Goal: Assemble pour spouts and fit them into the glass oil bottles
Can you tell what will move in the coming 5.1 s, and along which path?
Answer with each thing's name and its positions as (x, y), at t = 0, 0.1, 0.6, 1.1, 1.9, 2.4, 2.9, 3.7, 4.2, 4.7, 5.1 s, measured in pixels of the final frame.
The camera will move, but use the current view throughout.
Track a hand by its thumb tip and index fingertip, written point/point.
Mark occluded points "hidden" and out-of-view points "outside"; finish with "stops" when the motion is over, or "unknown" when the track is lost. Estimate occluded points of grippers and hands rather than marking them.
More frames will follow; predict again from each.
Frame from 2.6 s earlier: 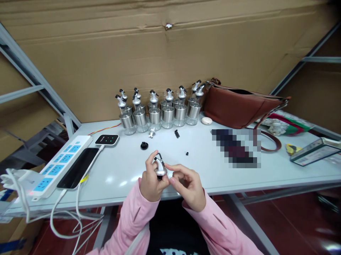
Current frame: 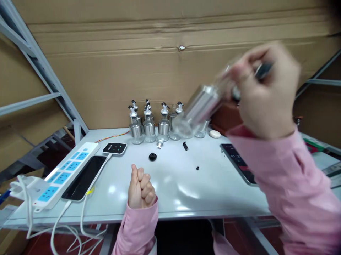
assembled silver pour spout with black lever: (251, 79) (227, 118) (210, 158) (220, 140) (202, 137) (201, 138) (200, 142) (197, 115) (175, 100) (165, 105) (162, 102)
glass oil bottle with steel sleeve: (200, 108) (193, 144) (189, 169) (190, 163) (190, 163) (190, 164) (190, 164) (180, 137) (166, 121) (164, 123) hidden
left hand: (136, 164)/(139, 181) (133, 163)/(136, 181) (122, 161)/(127, 180) (111, 165)/(131, 156) (98, 173)/(127, 146) (106, 169)/(124, 149) (112, 168)/(128, 155) (124, 164)/(129, 165) (125, 166)/(130, 153) (129, 165)/(129, 170) (127, 165)/(132, 153)
right hand: (225, 81)/(226, 88) (211, 110)/(213, 115) (194, 155)/(195, 155) (213, 126)/(206, 139) (191, 123)/(194, 137) (190, 125)/(196, 138) (191, 131)/(196, 142) (189, 103)/(187, 116) (168, 90)/(169, 102) (159, 102)/(162, 110) (159, 107)/(157, 102)

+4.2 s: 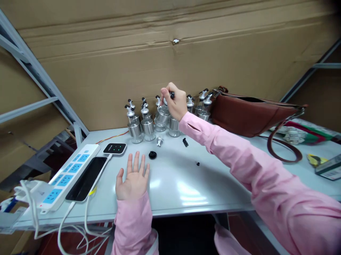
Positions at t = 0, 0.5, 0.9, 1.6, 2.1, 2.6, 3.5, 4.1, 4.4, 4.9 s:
assembled silver pour spout with black lever: (169, 98) (161, 103) (158, 100) stops
silver spout body: (159, 142) (159, 142) (159, 142) (162, 143) (183, 173) (181, 180) (179, 175) (183, 179) stops
small black spout tip cap: (198, 164) (198, 164) (198, 164) (198, 164) (198, 164) (198, 164) (192, 167) (187, 169) stops
left hand: (124, 167)/(129, 153) (128, 165)/(128, 170) (127, 166)/(132, 153) (135, 164)/(137, 156) (185, 186)/(183, 166) (192, 190)/(180, 171) (182, 187)/(177, 164) (187, 196)/(183, 166) (188, 196)/(183, 167) (186, 193)/(183, 165)
right hand: (162, 88)/(164, 100) (155, 101)/(159, 108) (156, 106)/(154, 101) (165, 145)/(162, 145) (180, 167)/(177, 176) (177, 170)/(180, 168) (192, 165)/(185, 164) (190, 171)/(190, 166) (190, 171)/(190, 166) (187, 177)/(189, 167)

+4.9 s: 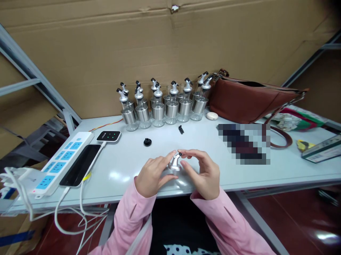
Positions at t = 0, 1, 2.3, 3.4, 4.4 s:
silver spout body: (175, 162) (180, 157) (187, 155) (181, 161) (176, 159)
small black spout tip cap: (180, 153) (185, 150) (196, 157) hidden hidden
round black ribbed stopper: (148, 142) (148, 142) (172, 160) (174, 163) (172, 163)
left hand: (179, 177)/(176, 151) (169, 165)/(170, 144) (168, 167)/(170, 162) (168, 168)/(174, 168) (168, 169)/(173, 167)
right hand: (180, 161)/(183, 152) (178, 162)/(189, 154) (186, 159)/(186, 154) (187, 158)/(178, 160) (178, 166)/(172, 155)

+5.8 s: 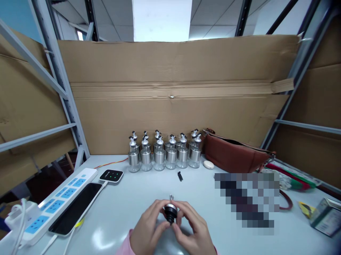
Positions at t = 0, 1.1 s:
left hand: (169, 222)/(173, 204) (170, 228)/(171, 216)
right hand: (175, 220)/(171, 202) (175, 223)/(168, 210)

